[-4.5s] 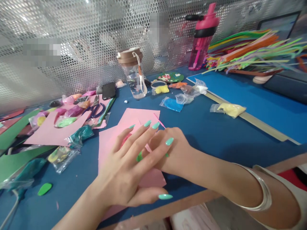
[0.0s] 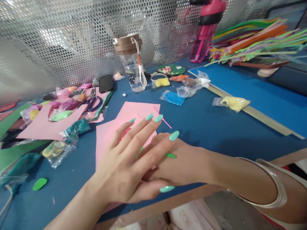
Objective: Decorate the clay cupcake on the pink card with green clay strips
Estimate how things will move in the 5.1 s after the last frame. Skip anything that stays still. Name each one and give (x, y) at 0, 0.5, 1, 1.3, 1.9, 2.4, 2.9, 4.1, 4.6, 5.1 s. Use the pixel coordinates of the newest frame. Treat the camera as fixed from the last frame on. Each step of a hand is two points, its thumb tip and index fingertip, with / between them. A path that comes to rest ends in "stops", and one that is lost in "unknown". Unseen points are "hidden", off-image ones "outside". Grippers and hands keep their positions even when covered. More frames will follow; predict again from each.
thin green clay strip: (170, 155) (167, 155) (171, 160) (160, 170) (137, 139) (137, 135) (138, 134) (139, 138) (137, 140) (139, 138)
small green clay lump: hidden hidden hidden hidden (165, 130) (167, 123) hidden (167, 125) (166, 128) hidden
left hand: (168, 183)/(171, 141) (167, 186)/(169, 141) (169, 186)/(174, 144) (155, 162)/(170, 156) (138, 137)/(141, 131) (135, 138)/(137, 137) (133, 139)/(137, 135) (133, 143)/(140, 139) (140, 143)/(143, 136) (136, 144)/(142, 143)
right hand: (139, 174)/(143, 174) (138, 173)/(143, 174) (135, 178)/(141, 176) (145, 177)/(149, 180) (139, 146)/(138, 144) (140, 138)/(140, 139) (137, 134)/(143, 143) (138, 138)/(143, 144) (140, 144)/(143, 147) (140, 117)/(145, 133)

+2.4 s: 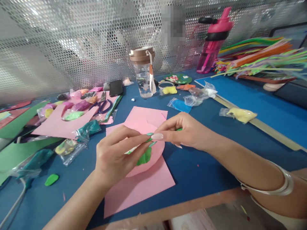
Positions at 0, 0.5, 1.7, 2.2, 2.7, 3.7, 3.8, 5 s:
thin green clay strip: (151, 139) (152, 138) (152, 142) (151, 144) (152, 142) (153, 137) (153, 136) (155, 128)
small green clay lump: (179, 130) hidden (180, 132) (179, 134) hidden hidden hidden (180, 137)
left hand: (148, 141)/(151, 141) (146, 143)/(152, 139) (146, 146)/(155, 143) (153, 147)/(157, 140) (149, 147)/(155, 146) (151, 149)/(154, 135) (147, 144)/(156, 136) (151, 157)/(159, 123)
right hand: (154, 142)/(153, 143) (152, 138)/(155, 147) (153, 142)/(155, 148) (154, 148)/(156, 151) (155, 123)/(157, 137) (153, 131)/(163, 154) (154, 128)/(157, 149) (154, 121)/(178, 144)

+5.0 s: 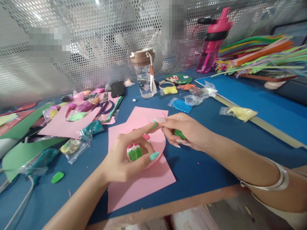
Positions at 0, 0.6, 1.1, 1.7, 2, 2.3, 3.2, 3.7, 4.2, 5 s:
thin green clay strip: (155, 126) (156, 129) (154, 133) (152, 138) (149, 136) (150, 136) hidden hidden hidden (148, 141)
small green clay lump: (179, 134) hidden hidden (175, 140) (175, 138) (175, 136) (174, 131) (175, 134) hidden hidden
left hand: (152, 154)/(160, 121) (155, 161)/(158, 123) (149, 138)/(153, 136) (146, 139)/(149, 139) (147, 136)/(148, 135) (146, 137)/(148, 139) (147, 141)/(157, 137) (149, 147)/(156, 133) (150, 143)/(158, 137) (152, 142)/(155, 136)
right hand: (155, 120)/(178, 141) (154, 123)/(154, 135) (154, 126)/(162, 142) (151, 135)/(156, 143) (150, 135)/(155, 142) (151, 134)/(156, 141) (152, 140)/(152, 145) (153, 145)/(155, 149) (151, 139)/(156, 147) (152, 141)/(151, 145)

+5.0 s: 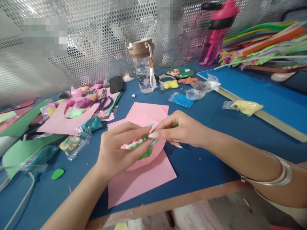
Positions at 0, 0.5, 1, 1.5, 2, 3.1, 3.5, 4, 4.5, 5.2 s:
small green clay lump: hidden hidden hidden (178, 140) hidden (173, 128) stops
left hand: (151, 138)/(155, 132) (152, 142)/(157, 137) (148, 139)/(153, 129) (151, 143)/(156, 124) (152, 147)/(156, 123) (146, 131)/(147, 132) (144, 129)/(146, 131) (145, 131)/(146, 130) (143, 131)/(146, 133) (144, 131)/(146, 134)
right hand: (151, 137)/(150, 141) (151, 143)/(152, 146) (149, 140)/(150, 144) (150, 137)/(169, 149) (150, 142)/(160, 149) (151, 136)/(150, 139) (152, 137)/(148, 138) (152, 135)/(151, 137) (149, 137)/(145, 130) (152, 139)/(148, 138)

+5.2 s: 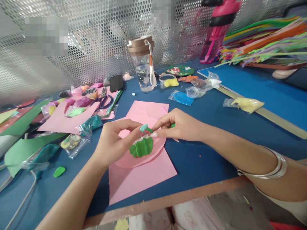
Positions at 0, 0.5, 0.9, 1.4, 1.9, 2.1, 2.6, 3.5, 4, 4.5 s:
left hand: (145, 128)/(146, 132) (143, 127)/(144, 131) (142, 128)/(144, 131) (143, 126)/(143, 130) (141, 126)/(142, 130) (142, 125)/(142, 131) (140, 125)/(142, 128) (139, 125)/(140, 127) stops
right hand: (152, 137)/(149, 136) (152, 135)/(155, 138) (151, 135)/(155, 138) (152, 136)/(153, 138) (154, 135)/(148, 135) (152, 137)/(149, 137) (152, 132)/(151, 133) (153, 129)/(154, 130) stops

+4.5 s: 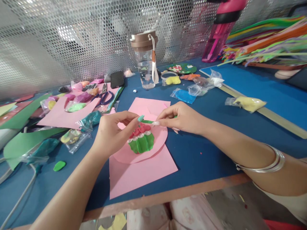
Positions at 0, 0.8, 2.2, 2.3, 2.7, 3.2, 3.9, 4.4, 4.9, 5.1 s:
thin green clay strip: (147, 122) (148, 124) (142, 138) (142, 137) (143, 137) (143, 139) (143, 138) (141, 139) stops
small green clay lump: (175, 116) (174, 118) hidden hidden hidden hidden (169, 128) (171, 140) (170, 141) (168, 143)
left hand: (139, 119)/(140, 123) (139, 122)/(141, 126) (132, 145)/(133, 146) (132, 144)/(133, 145) (133, 144)/(133, 147) (133, 144)/(133, 147) (130, 142)/(130, 140) (129, 160)/(136, 145) stops
right hand: (155, 124)/(156, 126) (154, 127)/(154, 129) (151, 141)/(155, 145) (151, 140)/(155, 144) (152, 139)/(157, 142) (151, 139)/(156, 141) (154, 135)/(152, 136) (165, 147)/(155, 150) (162, 147)/(155, 151) (162, 148)/(155, 152)

